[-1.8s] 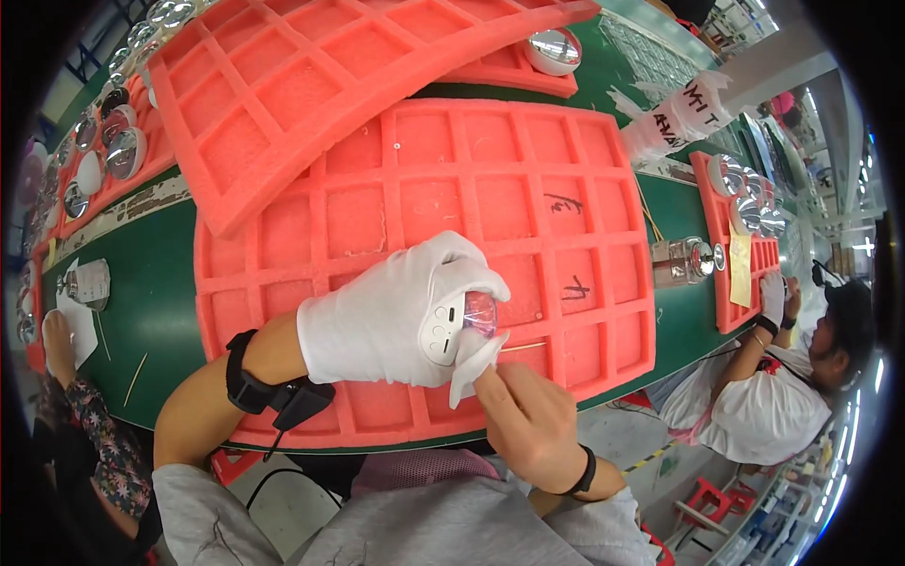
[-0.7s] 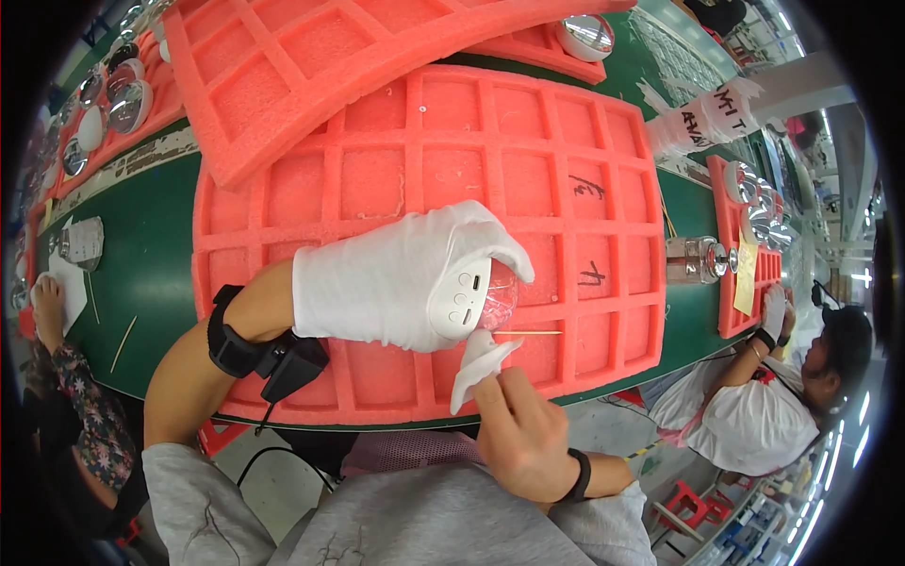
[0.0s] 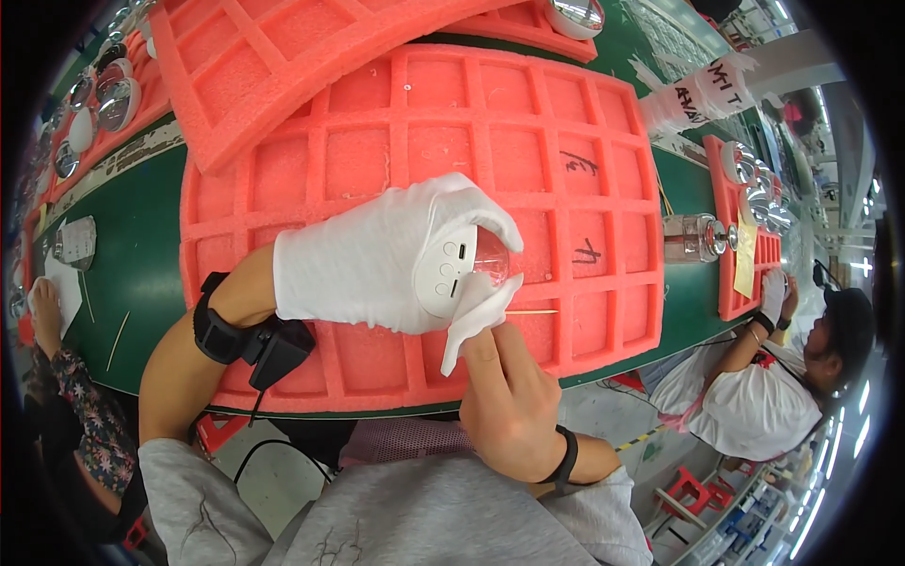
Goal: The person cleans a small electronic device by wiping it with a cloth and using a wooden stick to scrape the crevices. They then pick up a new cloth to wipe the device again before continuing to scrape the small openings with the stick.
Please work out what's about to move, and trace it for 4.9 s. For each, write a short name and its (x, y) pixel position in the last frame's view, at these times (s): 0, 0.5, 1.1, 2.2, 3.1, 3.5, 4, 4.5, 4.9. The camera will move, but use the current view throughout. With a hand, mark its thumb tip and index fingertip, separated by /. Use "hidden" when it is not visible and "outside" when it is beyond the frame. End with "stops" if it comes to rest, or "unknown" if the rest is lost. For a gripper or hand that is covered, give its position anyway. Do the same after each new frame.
small white wiping cloth: (475, 314) (493, 294) (490, 283) (566, 177) stops
thin wooden stick: (523, 311) (523, 311) hidden hidden (575, 171) (565, 175) (565, 165) (576, 174) (569, 162)
left hand: (455, 317)/(493, 248) (465, 295)/(494, 232) (463, 309)/(498, 243) (468, 323)/(501, 243) (470, 323)/(485, 266) (471, 322)/(475, 275) (468, 328)/(472, 278) (460, 326)/(490, 257) (456, 327)/(485, 261)
right hand: (484, 371)/(463, 320) (494, 352)/(484, 300) (514, 333)/(489, 286) (607, 313)/(604, 308) (515, 252)/(523, 218) (510, 254)/(520, 220) (506, 255)/(515, 220) (501, 266)/(510, 243) (500, 255)/(509, 228)

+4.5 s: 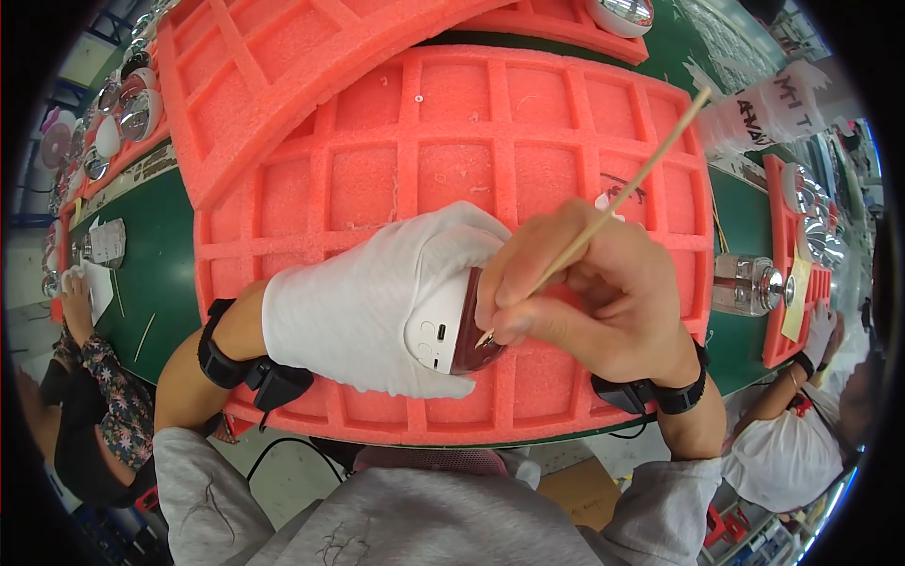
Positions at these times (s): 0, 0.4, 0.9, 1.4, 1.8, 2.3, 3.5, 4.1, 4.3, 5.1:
white round electronic device with mirrored dome: (452, 324) (449, 322) (451, 324) (453, 323) (451, 321) (453, 322) (464, 325) (470, 327) (469, 327) (479, 328)
thin wooden stick: (598, 222) (590, 205) (588, 208) (597, 225) (593, 217) (606, 224) (609, 252) (604, 265) (601, 274) (589, 264)
left hand: (462, 372)/(499, 303) (457, 373)/(493, 306) (462, 378)/(493, 319) (463, 373)/(497, 306) (465, 374)/(502, 299) (463, 373)/(506, 296) (468, 378)/(510, 281) (470, 378)/(516, 279) stops
right hand: (501, 324)/(510, 303) (501, 312)/(512, 284) (495, 324)/(505, 293) (497, 323)/(508, 304) (498, 324)/(513, 304) (495, 317)/(511, 298) (496, 318)/(513, 295) (487, 336)/(509, 314) (485, 346)/(506, 321) (475, 355)/(500, 336)

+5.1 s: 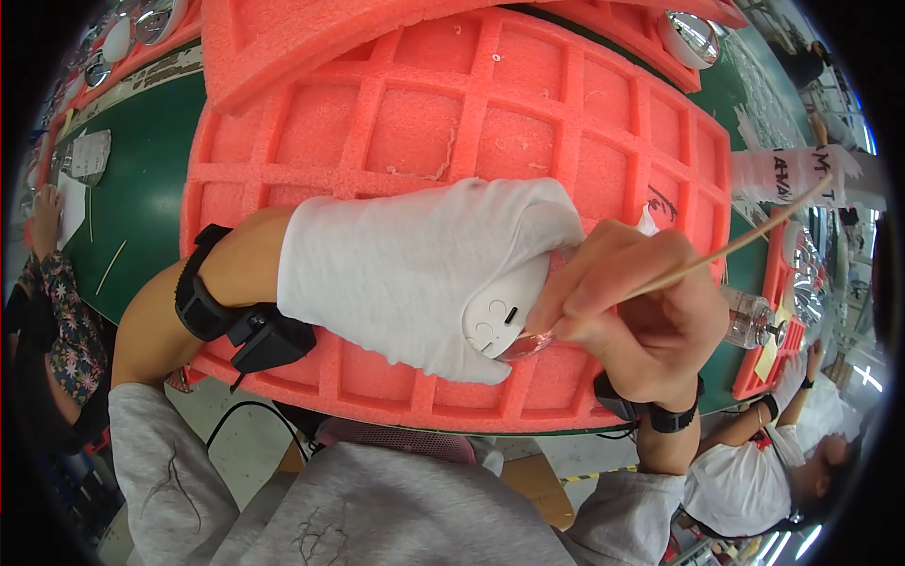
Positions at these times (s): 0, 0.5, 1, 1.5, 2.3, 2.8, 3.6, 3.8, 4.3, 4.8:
white round electronic device with mirrored dome: (511, 311) (511, 311) (515, 309) (510, 308) (514, 308) (510, 307) (553, 279) (554, 267) (572, 278) (519, 299)
thin wooden stick: (682, 272) (684, 273) (688, 278) (686, 275) (684, 271) (684, 295) (661, 213) (678, 232) (702, 222) (653, 187)
left hand: (489, 357)/(558, 264) (492, 353)/(555, 266) (496, 353)/(547, 272) (499, 357)/(549, 276) (503, 344)/(542, 280) (507, 341)/(530, 290) (497, 319)/(511, 257) (500, 323)/(513, 260) (520, 324)/(529, 279) (503, 351)/(518, 281)
right hand: (539, 342)/(574, 326) (551, 324)/(589, 306) (549, 326)/(582, 313) (535, 345)/(565, 344) (528, 338)/(559, 337) (538, 329)/(571, 326) (631, 236)/(609, 239) (647, 219)/(622, 228) (685, 220)/(655, 262) (643, 169)/(593, 248)

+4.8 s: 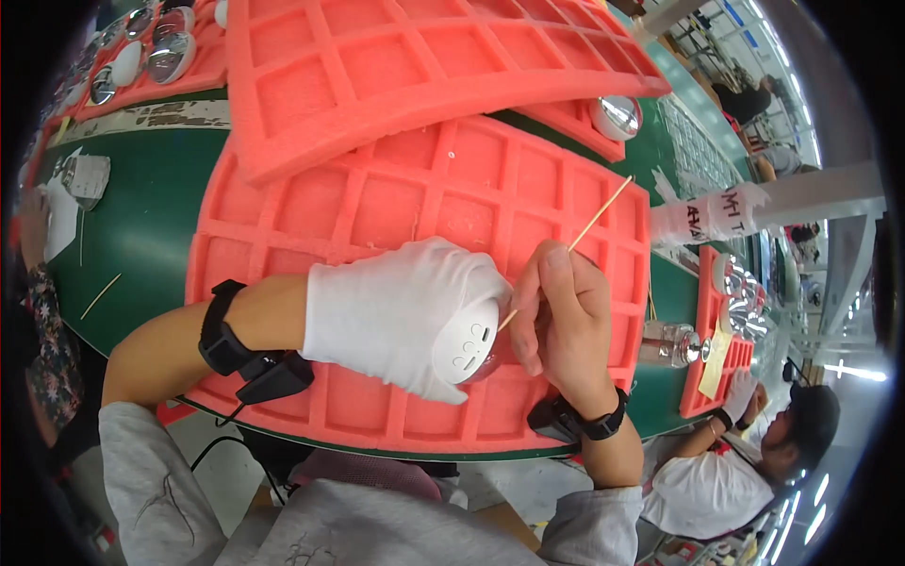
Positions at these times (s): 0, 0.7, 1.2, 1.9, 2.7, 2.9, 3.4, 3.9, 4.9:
white round electronic device with mirrored dome: (471, 344) (458, 354) (445, 362) stops
thin wooden stick: (567, 252) (564, 255) (576, 268) (574, 267) (579, 268) (592, 282) (596, 286) (592, 279) (601, 303)
left hand: (462, 385)/(469, 330) (458, 368)/(470, 331) (450, 369)/(468, 336) (457, 375)/(477, 334) (454, 376)/(473, 336) (454, 371)/(467, 342) (462, 363)/(471, 338) (466, 363)/(470, 341) (459, 367)/(473, 343)
right hand: (559, 240)/(524, 300) (545, 248)/(511, 307) (534, 272)/(506, 329) (538, 264)/(505, 322) (542, 270)/(511, 323) (545, 285)/(507, 330) (547, 289)/(509, 335) (554, 279)/(515, 325) (547, 298)/(514, 337)

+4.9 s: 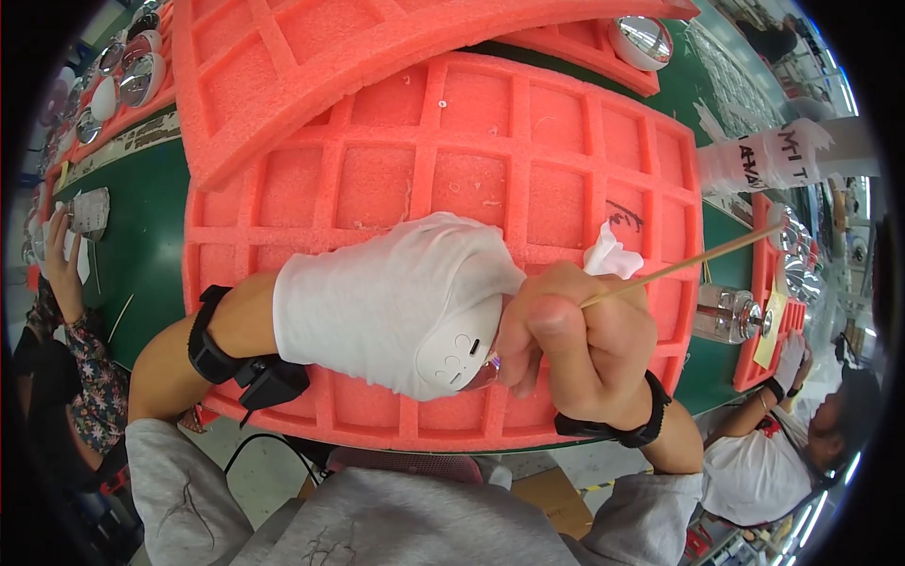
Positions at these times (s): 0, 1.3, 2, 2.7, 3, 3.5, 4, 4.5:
white round electronic device with mirrored dome: (461, 348) (458, 348) (460, 348) (436, 350) (445, 344) (451, 340) (459, 339) (481, 337)
thin wooden stick: (641, 282) (632, 247) (585, 223) (601, 262) (637, 279) (643, 285) (660, 366) (641, 342)
left hand: (474, 355)/(490, 326) (475, 354)/(489, 329) (470, 358)/(487, 311) (472, 360)/(484, 333) (471, 363)/(492, 317) (463, 365)/(499, 310) (471, 367)/(509, 304) (481, 367)/(510, 301)
right hand: (564, 278)/(527, 326) (560, 256)/(522, 320) (541, 226)/(516, 299) (525, 280)/(505, 339) (539, 294)/(506, 343) (529, 308)/(502, 347) (530, 330)/(511, 365) (564, 355)/(524, 339)

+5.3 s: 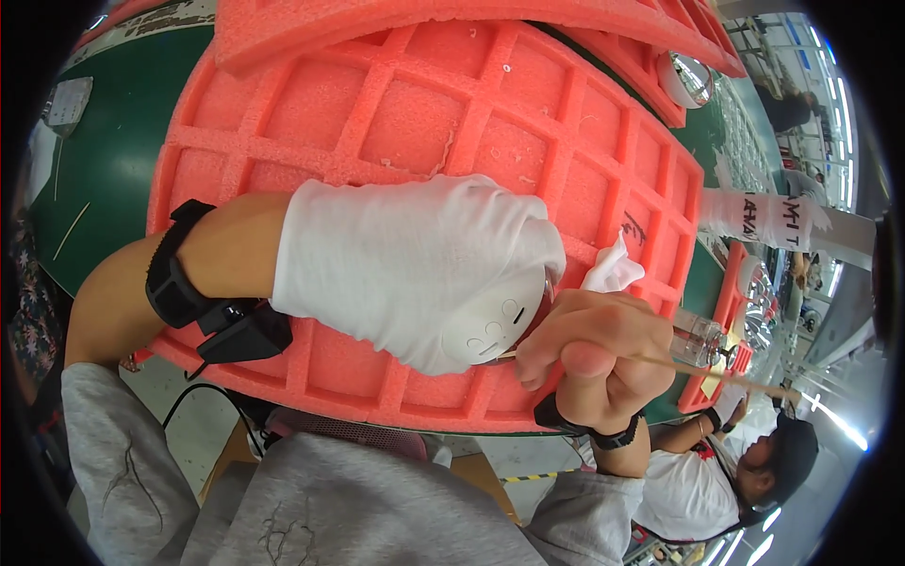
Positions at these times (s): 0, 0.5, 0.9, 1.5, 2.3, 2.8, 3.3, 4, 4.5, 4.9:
white round electronic device with mirrored dome: (496, 318) (497, 318) (494, 316) (496, 310) (485, 303) (487, 311) (486, 304) (488, 309) (495, 300) (495, 304)
thin wooden stick: (653, 362) (654, 357) (662, 315) (670, 328) (608, 299) (709, 318) (654, 275) (664, 287) (660, 267) (643, 239)
left hand: (478, 330)/(500, 291) (478, 326)/(486, 292) (491, 335)/(482, 300) (483, 327)/(491, 296) (462, 344)/(487, 290) (526, 311)/(524, 271) (548, 256)/(552, 246) (534, 274)/(536, 251) (536, 256)/(535, 263) (521, 235)/(516, 256)
right hand: (601, 350)/(552, 327) (594, 346)/(541, 331) (612, 317)/(548, 324) (604, 303)/(548, 328) (552, 289)/(509, 314) (707, 303)/(637, 282) (644, 255)/(600, 243) (655, 265)/(605, 264) (643, 252)/(600, 256) (700, 239)/(622, 230)

